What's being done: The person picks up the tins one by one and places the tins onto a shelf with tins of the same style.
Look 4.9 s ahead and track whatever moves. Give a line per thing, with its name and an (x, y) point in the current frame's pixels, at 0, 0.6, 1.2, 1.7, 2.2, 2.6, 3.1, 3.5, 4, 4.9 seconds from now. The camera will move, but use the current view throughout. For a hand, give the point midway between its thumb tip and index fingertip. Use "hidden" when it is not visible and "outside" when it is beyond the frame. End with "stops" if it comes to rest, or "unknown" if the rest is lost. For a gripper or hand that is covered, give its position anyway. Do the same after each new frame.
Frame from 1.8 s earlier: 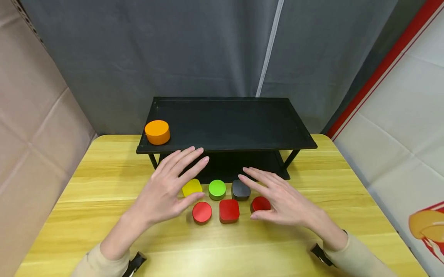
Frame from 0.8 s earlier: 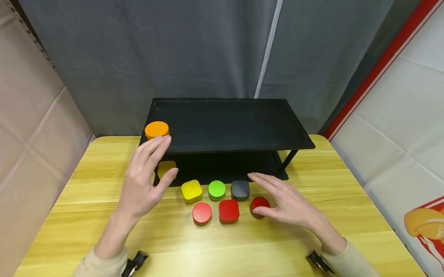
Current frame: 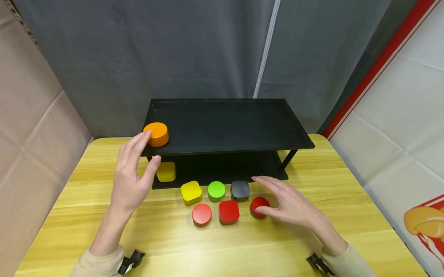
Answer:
left hand: (153, 145) (148, 142) (143, 140) (141, 138) stops
right hand: (254, 196) (256, 197) (256, 200) (257, 203) (258, 208) (258, 210) (257, 212) (258, 213) (258, 213) (260, 206)

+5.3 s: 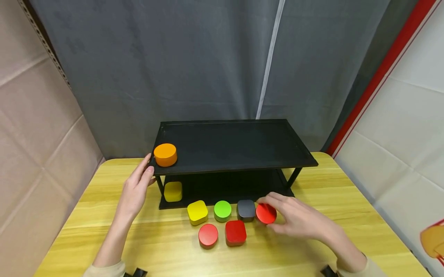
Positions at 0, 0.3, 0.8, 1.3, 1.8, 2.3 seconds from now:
red round tin: (266, 215) (261, 209) (249, 201) (240, 195) (234, 185) (231, 171)
right hand: (264, 218) (258, 213) (247, 204) (238, 200) (231, 189) (226, 174)

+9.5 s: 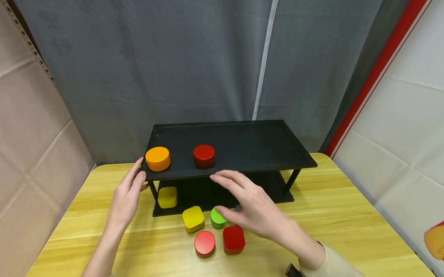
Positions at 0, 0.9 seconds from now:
right hand: (212, 196) (201, 222)

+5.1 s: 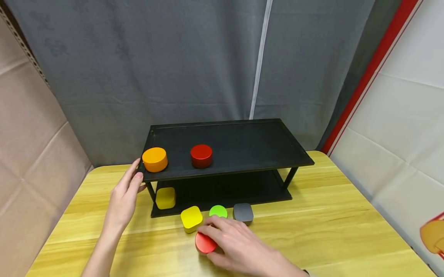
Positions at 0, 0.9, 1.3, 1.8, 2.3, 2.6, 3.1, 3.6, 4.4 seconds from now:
red round tin: (206, 242) (225, 218) (232, 207) (238, 196) (240, 184) (242, 176) (244, 165) (244, 158) (243, 153)
right hand: (199, 246) (219, 221) (227, 210) (233, 198) (236, 186) (238, 178) (240, 166) (240, 159) (239, 151)

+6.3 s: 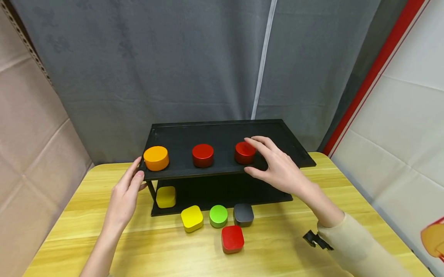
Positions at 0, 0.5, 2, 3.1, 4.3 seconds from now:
right hand: (245, 156) (248, 164) (244, 193) (226, 202) (213, 210)

